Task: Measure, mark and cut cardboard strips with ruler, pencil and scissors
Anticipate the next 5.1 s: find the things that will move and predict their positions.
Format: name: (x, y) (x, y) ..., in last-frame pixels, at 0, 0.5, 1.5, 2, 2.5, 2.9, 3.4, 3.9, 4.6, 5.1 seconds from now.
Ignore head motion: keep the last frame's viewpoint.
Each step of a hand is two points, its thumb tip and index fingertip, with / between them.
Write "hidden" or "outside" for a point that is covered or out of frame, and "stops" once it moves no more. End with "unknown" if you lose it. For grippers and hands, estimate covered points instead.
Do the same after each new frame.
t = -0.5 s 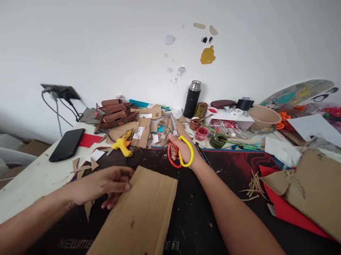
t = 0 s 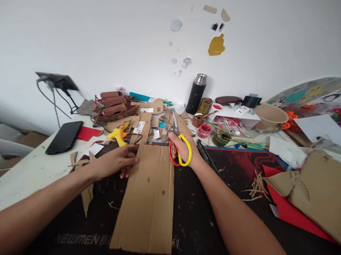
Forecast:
long brown cardboard strip: (148, 195) (152, 197) (152, 187) stops
red and yellow handled scissors: (178, 140) (177, 140) (172, 140) (171, 140) (171, 140) (171, 141) (171, 140) (167, 147) (153, 159) (81, 115)
left hand: (145, 162)/(145, 152) (141, 166)/(146, 161) (133, 235)/(159, 215) (139, 225)/(153, 212) (140, 235)/(157, 226) (145, 208)/(157, 201) (146, 201)/(158, 192) (146, 201)/(157, 193) (149, 145)/(149, 151) (87, 103)/(83, 108)
right hand: (166, 131)/(171, 145) (166, 131)/(172, 146) (163, 134)/(170, 147) (164, 134)/(169, 147) (164, 133)/(167, 145) (164, 133)/(166, 144) (163, 134)/(169, 147) (157, 141)/(160, 149) (131, 171)/(144, 171) (164, 141)/(166, 138)

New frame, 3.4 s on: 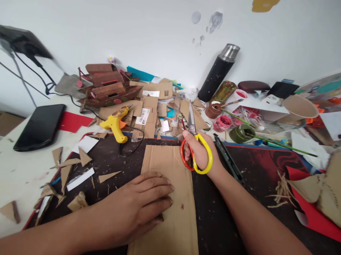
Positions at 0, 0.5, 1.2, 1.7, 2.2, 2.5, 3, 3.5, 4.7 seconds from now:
red and yellow handled scissors: (194, 140) (191, 151) (182, 176) (35, 103) (58, 162) (63, 175) (65, 200) stops
red pencil: (184, 124) (184, 124) (184, 124) (184, 124) (185, 133) (185, 131) (192, 125) (192, 122) (190, 130)
left hand: (161, 215)/(175, 204) (161, 215)/(175, 205) (175, 155)/(167, 156) (56, 75)/(55, 86) unknown
right hand: (181, 129)/(186, 145) (174, 140)/(176, 148) (144, 187)/(160, 181) (179, 137)/(179, 133) (182, 138)/(183, 132) (186, 137)/(182, 133) (190, 132)/(182, 130) (190, 132)/(181, 130) (184, 133)/(177, 130)

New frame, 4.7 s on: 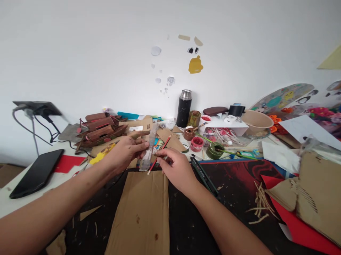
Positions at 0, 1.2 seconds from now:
red pencil: (159, 154) (168, 156)
clear plastic ruler: (149, 147) (149, 160)
left hand: (155, 144)/(153, 133) (154, 152)/(153, 144)

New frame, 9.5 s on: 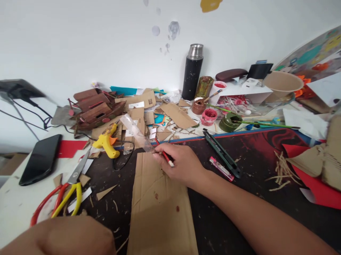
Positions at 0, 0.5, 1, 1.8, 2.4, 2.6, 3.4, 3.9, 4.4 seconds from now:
long brown cardboard strip: (160, 202) (160, 202) (160, 202) (177, 191) (184, 194) stops
red pencil: (164, 154) (165, 153) (167, 151) (170, 149) (166, 162) (166, 159) (169, 150) (168, 146) (172, 141)
clear plastic ruler: (139, 136) (140, 136) (144, 134) (150, 134) (143, 160) (150, 176) (154, 176) (152, 168) (156, 179)
right hand: (155, 156)/(153, 157) (156, 156)/(153, 157) (157, 152)/(155, 156) (160, 148)/(159, 153) (152, 159)/(162, 171) (154, 156)/(162, 167) (157, 148)/(160, 159) (156, 142)/(162, 155) (161, 133)/(164, 149)

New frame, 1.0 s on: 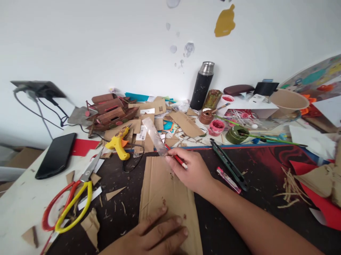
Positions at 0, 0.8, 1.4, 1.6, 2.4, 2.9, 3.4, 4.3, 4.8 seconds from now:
long brown cardboard strip: (168, 205) (183, 199) (188, 203) stops
red pencil: (176, 157) (180, 155) (176, 168) (176, 165) (179, 157) (180, 153) (183, 148) stops
clear plastic ruler: (156, 140) (162, 140) (154, 164) (158, 181) (162, 181) (161, 173) (164, 184) (168, 185) (168, 185)
left hand: outside/(189, 254) (190, 243)/(198, 227) (152, 175)/(162, 160) (154, 179)/(162, 165) (160, 195)/(166, 177) (157, 189)/(165, 173) (157, 198)/(169, 185) (155, 192)/(166, 177) (153, 195)/(167, 178)
right hand: (167, 157)/(165, 161) (170, 154)/(169, 159) (163, 164)/(171, 177) (164, 161)/(171, 173) (168, 154)/(170, 164) (169, 148)/(172, 161) (175, 140)/(175, 155) (171, 142)/(173, 157) (172, 142)/(172, 158)

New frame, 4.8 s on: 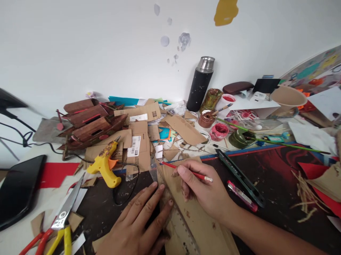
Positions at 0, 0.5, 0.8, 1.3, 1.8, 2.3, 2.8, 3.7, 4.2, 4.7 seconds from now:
red pencil: (188, 171) (187, 173) (186, 175) (185, 175) (186, 176) (186, 176) (186, 175) (190, 174) (188, 175) (191, 177)
clear plastic ruler: (173, 210) (176, 212) (176, 212) (174, 206) (174, 204) stops
right hand: (177, 165)/(177, 181) (175, 168)/(174, 181) (174, 170)/(173, 183) (173, 171)/(172, 185) (172, 171)/(173, 187) (172, 171)/(172, 186) (174, 170)/(173, 188) (181, 166)/(173, 181) (179, 166)/(170, 179) (181, 167)/(173, 184)

